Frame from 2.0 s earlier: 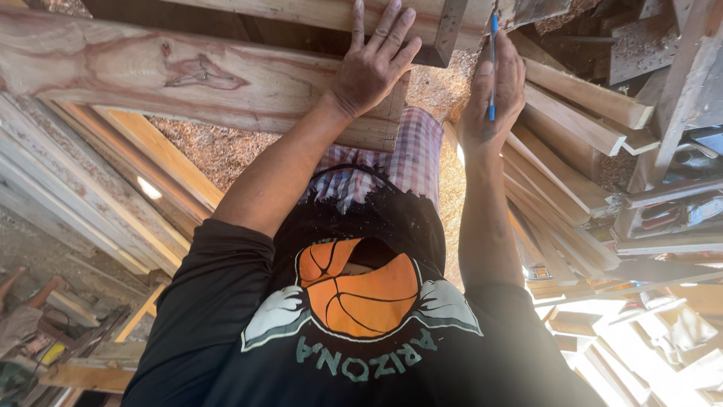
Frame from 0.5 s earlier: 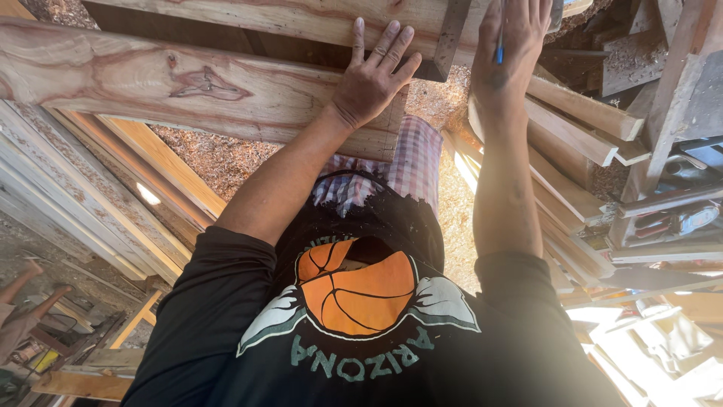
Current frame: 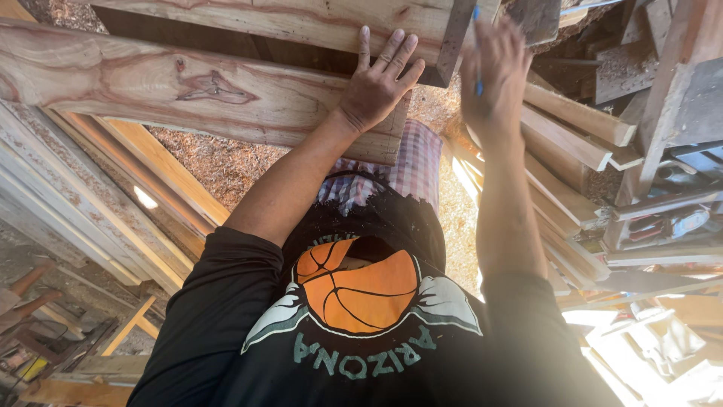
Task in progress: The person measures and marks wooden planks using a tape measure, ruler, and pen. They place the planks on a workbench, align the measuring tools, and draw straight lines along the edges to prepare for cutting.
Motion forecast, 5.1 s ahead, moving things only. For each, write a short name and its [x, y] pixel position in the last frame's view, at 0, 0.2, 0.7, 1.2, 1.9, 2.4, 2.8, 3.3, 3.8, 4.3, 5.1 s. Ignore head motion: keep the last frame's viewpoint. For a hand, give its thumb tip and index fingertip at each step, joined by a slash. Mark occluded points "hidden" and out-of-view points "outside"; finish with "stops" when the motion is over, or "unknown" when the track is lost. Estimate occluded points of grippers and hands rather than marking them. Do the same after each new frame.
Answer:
blue pen: [477, 54] [463, 136] [484, 137] [391, 160] [333, 174] [374, 181] [327, 199] [317, 199] [312, 208] [279, 188] [234, 161]
metal try square: [453, 42] [453, 42] [418, 95] [389, 138] [472, 203] [650, 215] [696, 153] outside [713, 136] outside outside
left hand: [411, 81]/[420, 64] [412, 81]/[419, 61] [425, 121]/[431, 116] [316, 187]/[311, 165] [340, 190]/[338, 183] [388, 186]/[387, 170] [341, 199]/[334, 191] [332, 199]/[325, 192] [321, 207]/[315, 195] [272, 218]/[270, 222] [243, 170]/[249, 173]
right hand: [477, 56]/[482, 17] [455, 120]/[455, 102] [514, 122]/[482, 118] [405, 151]/[385, 124] [420, 214]/[451, 191] [601, 191]/[610, 188] [688, 145]/[692, 135] [707, 128]/outside [712, 119]/outside outside [404, 165]/[408, 154]

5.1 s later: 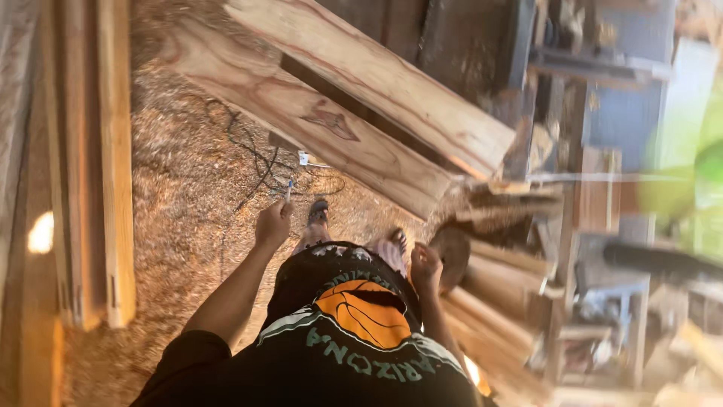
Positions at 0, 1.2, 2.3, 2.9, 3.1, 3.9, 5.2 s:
blue pen: [288, 194] [417, 217] hidden hidden hidden outside outside
left hand: [294, 203]/[289, 212] [409, 213]/[397, 211] [205, 324]/[210, 323] [124, 197]/[132, 202] [86, 152]/[91, 161] outside outside
right hand: [417, 247]/[420, 243] [451, 229]/[451, 221] [354, 188]/[386, 162] [329, 182]/[356, 185] [277, 68]/[294, 77] outside outside

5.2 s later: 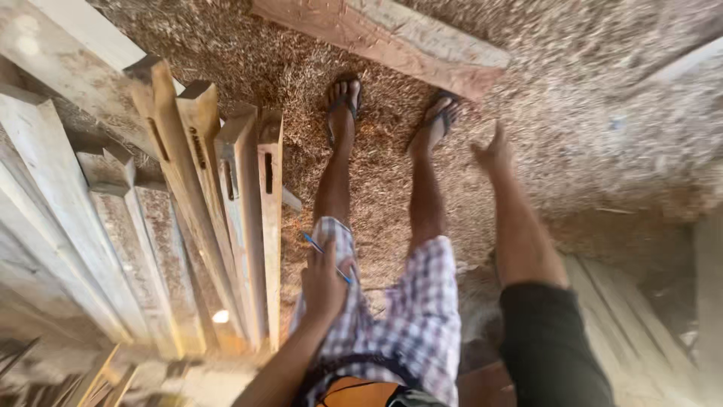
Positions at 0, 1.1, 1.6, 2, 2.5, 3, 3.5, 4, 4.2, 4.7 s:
blue pen: [327, 258] [309, 267] hidden hidden hidden [457, 339] outside outside outside outside
short orange-brown wooden plank: [378, 43] [387, 60] [378, 109] [583, 267] outside outside outside outside outside outside
left hand: [344, 257]/[332, 235] [332, 262]/[317, 243] [338, 250]/[325, 230] [308, 207]/[297, 199] [549, 308]/[501, 251] [435, 358]/[447, 325] outside outside outside outside
right hand: [463, 142]/[501, 110] [426, 100]/[429, 64] [372, 172]/[402, 134] [522, 277]/[532, 267] outside outside outside outside outside outside

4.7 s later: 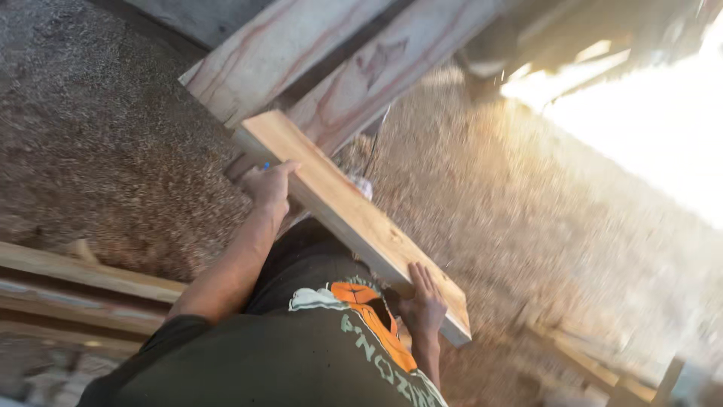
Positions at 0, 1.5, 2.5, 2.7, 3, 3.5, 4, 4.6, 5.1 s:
blue pen: [267, 166] hidden [344, 242] [351, 225] hidden hidden hidden [485, 69] [472, 31]
short orange-brown wooden plank: [352, 220] [365, 83] [367, 93] stops
left hand: [299, 159]/[278, 155] [316, 152]/[320, 171] [341, 221]/[349, 220] [356, 209]/[363, 213] [400, 161]/[394, 172] [443, 189]/[451, 198] [453, 205]/[450, 216] [490, 38]/[474, 54] outside/[483, 20]
right hand: [397, 288]/[413, 265] [420, 44]/[397, 28] [516, 87]/[514, 92] [535, 87]/[532, 95] outside outside outside outside outside

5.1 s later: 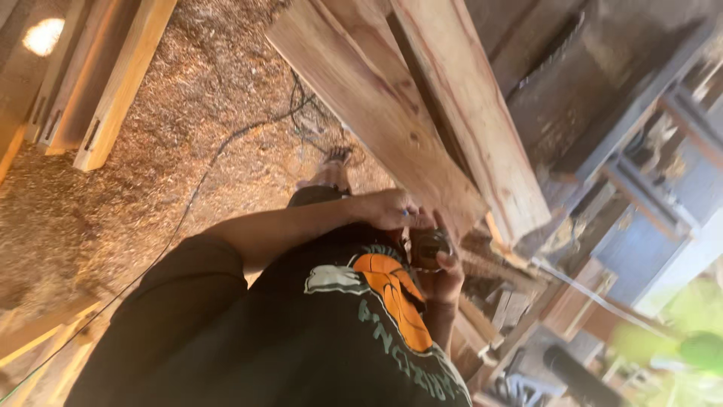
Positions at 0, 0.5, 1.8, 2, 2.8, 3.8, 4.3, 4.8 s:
blue pen: [407, 211] [402, 167] [325, 61] [328, 65] [296, 116] [308, 135] [331, 105] [347, 86]
tape measure: [428, 248] [413, 196] [495, 264] [499, 268] [487, 239] [485, 225] stops
left hand: [429, 222]/[416, 229] [418, 184]/[420, 177] [340, 60]/[335, 60] [347, 67]/[339, 63] [319, 111]/[313, 118] [330, 129]/[324, 135] [360, 112]/[352, 95] [371, 106]/[362, 76]
right hand: [442, 255]/[434, 210] [413, 195]/[408, 160] [487, 256]/[487, 257] [491, 258]/[492, 263] [482, 232]/[485, 238] [480, 219]/[478, 219] [480, 219]/[480, 222] [474, 213]/[477, 230]

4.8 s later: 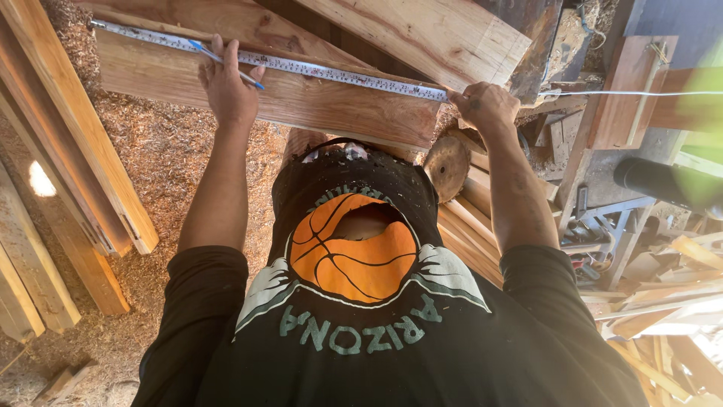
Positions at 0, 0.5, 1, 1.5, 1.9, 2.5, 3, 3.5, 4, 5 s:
blue pen: [227, 64] [222, 66] [160, 50] [130, 46] [109, 42] [242, 128] [243, 165] [223, 112] [212, 80] [233, 55]
tape measure: [465, 99] [464, 99] [471, 97] [483, 105] [475, 109] [462, 104] [450, 106] [460, 106] [469, 108] [473, 106]
left hand: [265, 66]/[234, 40] [262, 72]/[226, 42] [186, 40]/[156, 21] [120, 34]/[116, 37] [100, 30]/[113, 37] [238, 120]/[247, 109] [246, 146]/[241, 138] [232, 92]/[233, 89] [230, 62]/[236, 61] [250, 30]/[265, 40]
right hand: [448, 96]/[463, 109] [445, 94]/[464, 110] [452, 95]/[472, 105] [464, 103]/[483, 108] [458, 104]/[475, 115] [444, 99]/[463, 112] [434, 101]/[454, 119] [444, 100]/[463, 116] [453, 103]/[469, 115] [455, 102]/[473, 113]

